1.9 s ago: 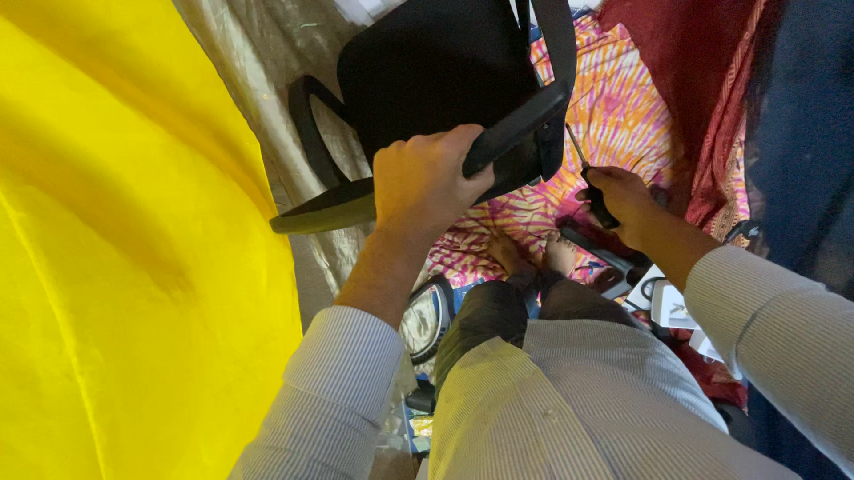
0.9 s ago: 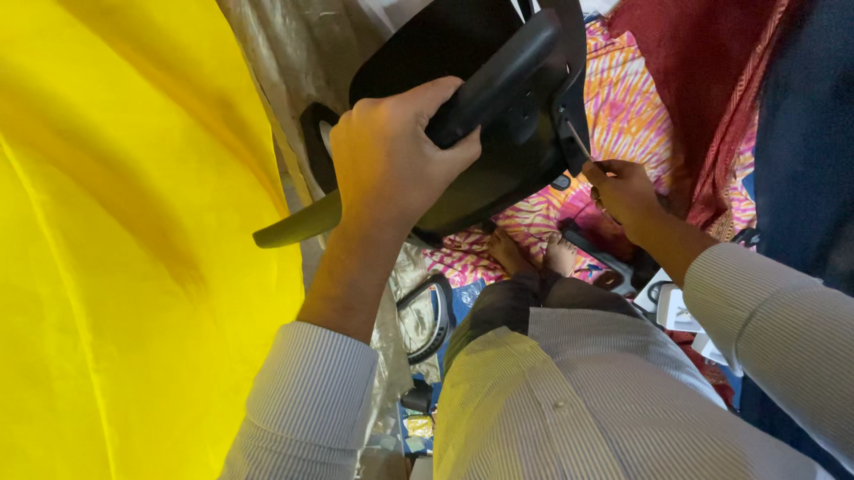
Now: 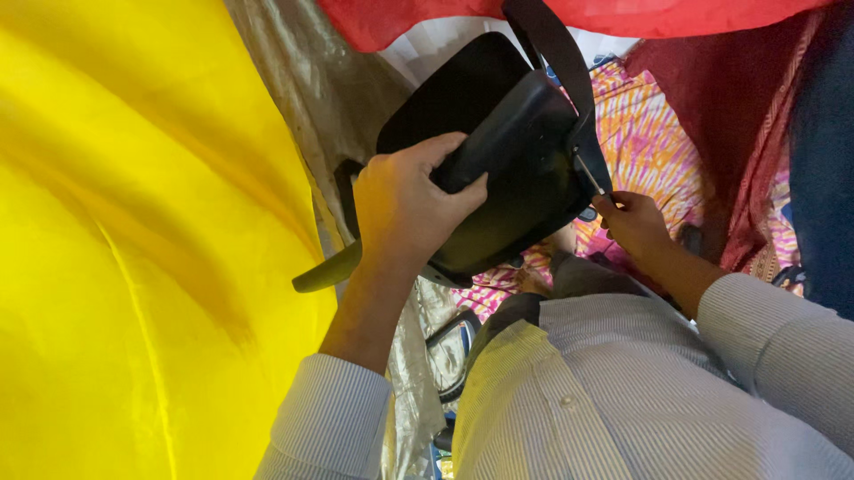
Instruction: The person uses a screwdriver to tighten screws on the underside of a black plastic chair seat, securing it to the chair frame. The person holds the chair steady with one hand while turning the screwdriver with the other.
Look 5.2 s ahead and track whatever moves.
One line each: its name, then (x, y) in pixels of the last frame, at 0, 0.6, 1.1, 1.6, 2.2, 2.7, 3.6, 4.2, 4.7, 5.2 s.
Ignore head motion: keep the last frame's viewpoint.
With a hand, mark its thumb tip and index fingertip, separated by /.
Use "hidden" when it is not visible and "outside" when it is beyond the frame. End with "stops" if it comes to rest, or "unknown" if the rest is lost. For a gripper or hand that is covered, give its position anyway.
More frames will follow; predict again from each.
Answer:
black-handled screwdriver: (598, 189) (607, 188) (605, 199) (629, 144) (607, 139) (611, 155) (582, 144) (594, 148) (594, 153) (613, 197)
black plastic office chair: (494, 173) (490, 177) (500, 183) (480, 170) (486, 159) (474, 158) (455, 172) (457, 160) (461, 167) (472, 191)
left hand: (486, 174)/(471, 139) (489, 186)/(481, 154) (494, 189)/(486, 149) (485, 192)/(472, 142) (475, 191)/(456, 144) (412, 142)/(385, 95) (470, 133)/(462, 84) (485, 127)/(465, 105) (518, 118)/(501, 89) (488, 149)/(488, 107)
right hand: (597, 198)/(595, 208) (600, 194)/(599, 204) (596, 207)/(598, 206) (602, 172)/(615, 157) (570, 155)/(577, 150) (573, 162)/(585, 157) (546, 164)/(564, 164) (561, 167)/(576, 175) (561, 166)/(580, 167) (607, 205)/(610, 191)

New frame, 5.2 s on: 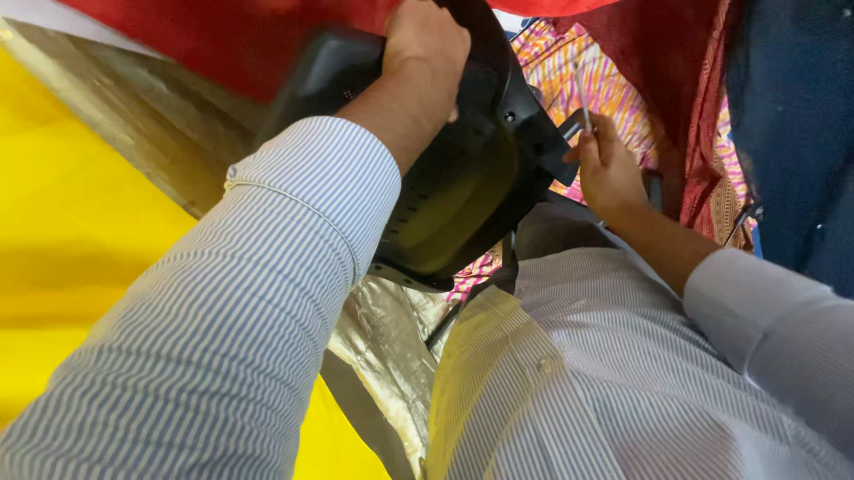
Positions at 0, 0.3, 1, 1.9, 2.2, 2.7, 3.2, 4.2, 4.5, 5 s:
black-handled screwdriver: (588, 127) (534, 172) (537, 168) (551, 155) (554, 164) (559, 157) (562, 160) (554, 152) stops
black plastic office chair: (440, 160) (435, 174) (442, 171) (443, 169) (443, 168) (445, 168) (447, 172) stops
left hand: (445, 110)/(432, 64) (417, 77)/(422, 56) (420, 77)/(422, 58) (436, 75)/(430, 53) (436, 74)/(430, 54) (437, 76)/(433, 52) (441, 75)/(435, 53) stops
right hand: (584, 137)/(584, 122) (536, 186)/(528, 164) (537, 176)/(528, 161) (556, 163)/(550, 142) (558, 179)/(557, 149) (566, 175)/(566, 164) (565, 173)/(568, 166) (561, 169)/(558, 151) (573, 160)/(565, 159) (572, 159)/(561, 168)

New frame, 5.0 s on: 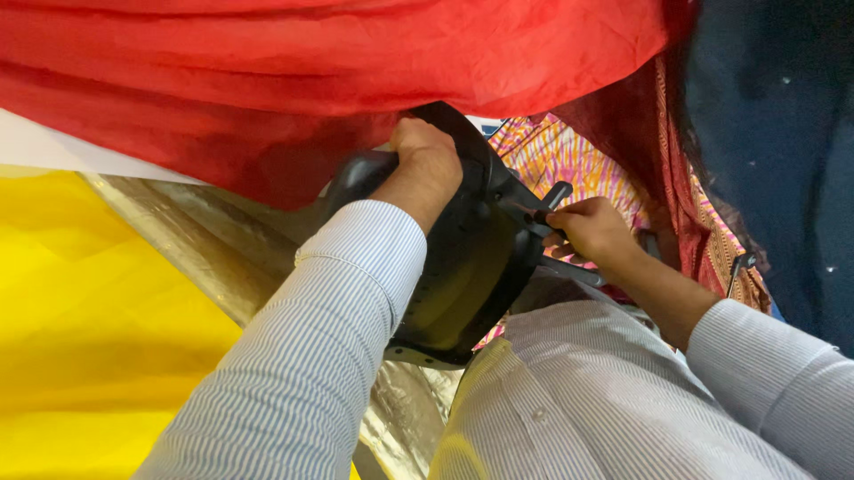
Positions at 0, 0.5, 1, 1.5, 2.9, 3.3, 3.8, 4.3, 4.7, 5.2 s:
black-handled screwdriver: (539, 216) (536, 213) (540, 219) (536, 231) (553, 219) (550, 216) (549, 225) (548, 225) (550, 224) (555, 227)
right hand: (556, 219)/(550, 229) (543, 223)/(536, 214) (546, 232)/(542, 222) (534, 245)/(540, 236) (577, 205)/(567, 206) (566, 219)/(562, 223) (553, 236)/(561, 227) (551, 210)/(553, 228) (554, 216)/(538, 237) (561, 224)/(554, 239)

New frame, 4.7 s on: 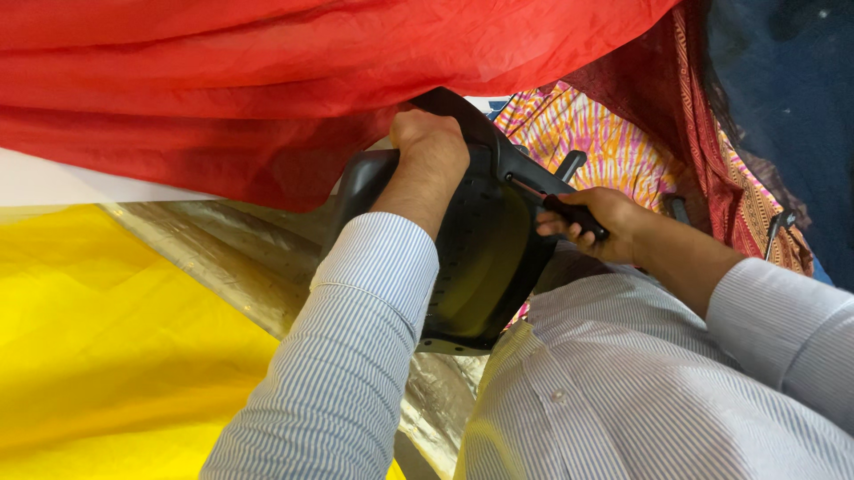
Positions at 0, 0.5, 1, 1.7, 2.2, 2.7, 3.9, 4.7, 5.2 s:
black-handled screwdriver: (555, 204) (560, 207) (560, 205) (560, 206) (560, 205) (552, 204) (552, 199) (551, 183) (554, 189)
black plastic office chair: (459, 235) (460, 234) (460, 232) (461, 235) (459, 234) (459, 239) (470, 245) (484, 232) (482, 233)
left hand: (442, 161)/(437, 144) (446, 159)/(440, 144) (444, 159)/(439, 145) (445, 166)/(439, 148) (446, 163)/(439, 146) (445, 168)/(437, 151) (459, 154)/(444, 136) (458, 148)/(448, 127) (455, 148)/(446, 126)
right hand: (559, 195)/(544, 218) (567, 202)/(561, 219) (565, 204)/(562, 214) (564, 197)/(553, 217) (569, 203)/(562, 218) (564, 204)/(565, 216) (555, 195)/(553, 212) (543, 193)/(558, 200) (551, 186)/(571, 200)

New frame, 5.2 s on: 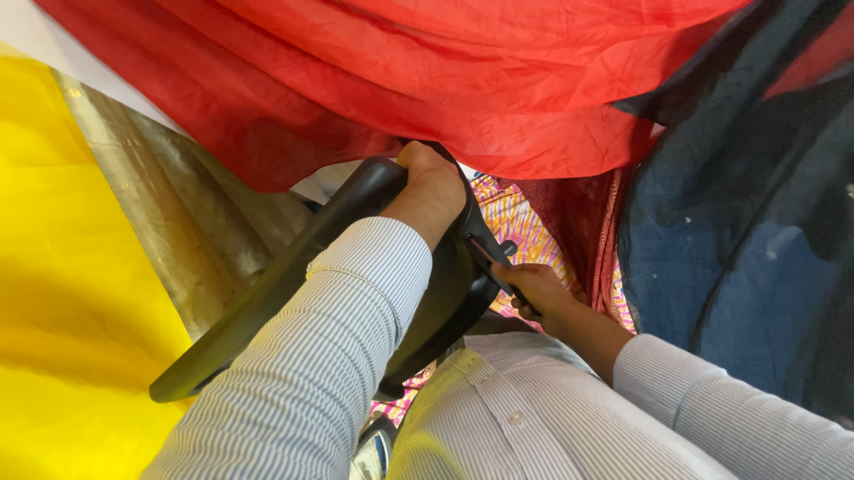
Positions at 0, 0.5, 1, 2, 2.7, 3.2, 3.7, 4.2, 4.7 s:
black plastic office chair: (430, 283) (422, 282) (414, 282) (417, 275) (414, 275) (414, 274) (414, 274) (410, 281) (408, 280)
right hand: (500, 270)/(510, 288) (501, 263)/(507, 286) (502, 279)/(488, 294) (510, 287)/(503, 292) (509, 280)/(495, 294) (510, 280)/(500, 285) (519, 293)/(522, 284) (500, 301)/(505, 291) (491, 293)/(502, 296)

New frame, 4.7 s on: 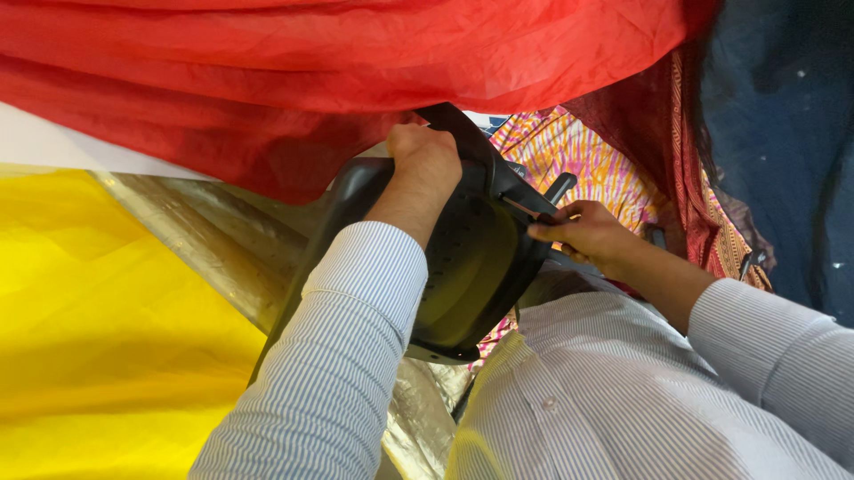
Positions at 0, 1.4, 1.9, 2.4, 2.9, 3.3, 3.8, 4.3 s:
left hand: (437, 165)/(435, 155) (441, 199)/(430, 164) stops
right hand: (536, 231)/(552, 229) (545, 214)/(539, 233) (543, 219)/(544, 229) (545, 227)/(552, 218) (548, 220)/(551, 236) (563, 208)/(551, 217) (557, 235)/(560, 216) (558, 216)/(555, 236)

